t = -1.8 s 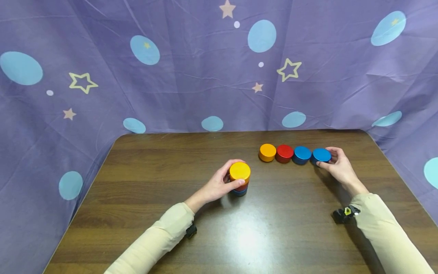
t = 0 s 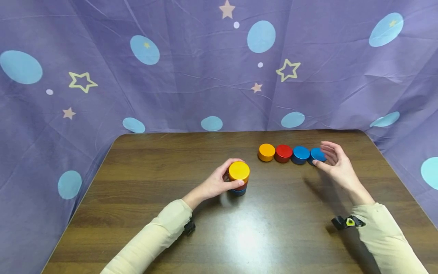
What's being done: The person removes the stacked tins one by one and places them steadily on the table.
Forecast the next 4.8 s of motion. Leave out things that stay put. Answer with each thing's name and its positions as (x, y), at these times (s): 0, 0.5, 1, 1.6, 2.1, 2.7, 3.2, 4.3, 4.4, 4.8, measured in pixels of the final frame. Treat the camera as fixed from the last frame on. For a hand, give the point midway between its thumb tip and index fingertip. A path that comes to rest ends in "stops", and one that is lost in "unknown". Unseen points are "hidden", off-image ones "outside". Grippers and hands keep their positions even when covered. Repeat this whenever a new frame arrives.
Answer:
yellow round tin: (239, 173) (239, 173) (239, 173) (239, 173) (239, 173) (239, 173) (244, 171) (271, 172) (274, 172) (286, 170)
right hand: (312, 151) (301, 153) (286, 160) (269, 163) (251, 169) (233, 172) (238, 170) (265, 170) (268, 170) (281, 168)

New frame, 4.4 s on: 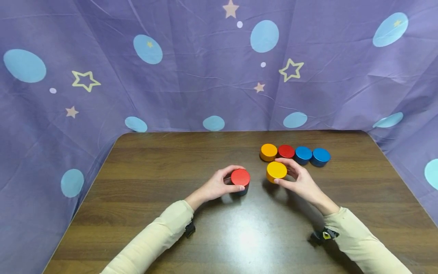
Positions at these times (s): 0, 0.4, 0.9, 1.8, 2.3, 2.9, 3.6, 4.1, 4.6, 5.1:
yellow round tin: (276, 172) (289, 170) (308, 166) (342, 166) (342, 163) (339, 159) stops
right hand: (270, 170) (283, 168) (302, 163) (335, 164) (335, 160) (333, 157) (333, 155) (338, 152) (322, 158) (303, 164)

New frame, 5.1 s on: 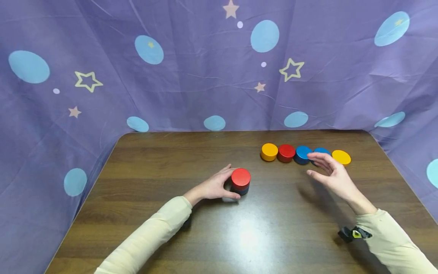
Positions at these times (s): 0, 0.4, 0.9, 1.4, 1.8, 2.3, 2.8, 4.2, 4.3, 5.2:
red round tin: (240, 179) (240, 179) (240, 179) (240, 179) (241, 179) (245, 179) (252, 178) (283, 169) (284, 169) (289, 168)
blue round tin: (241, 192) (241, 192) (241, 192) (241, 192) (241, 192) (241, 192) (241, 192) (241, 192) (241, 192) (241, 180)
right hand: (303, 164) (291, 165) (268, 173) (248, 177) (239, 178) (241, 178) (249, 176) (279, 167) (281, 166) (287, 166)

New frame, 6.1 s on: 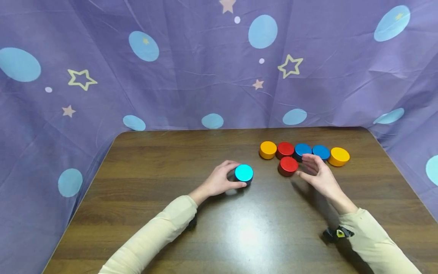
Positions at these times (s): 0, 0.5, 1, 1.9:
blue round tin: (244, 175) (251, 168) (261, 164) (270, 166)
left hand: (239, 175) (247, 169) (256, 165) (265, 166)
right hand: (296, 163) (301, 163) (303, 163) (306, 163)

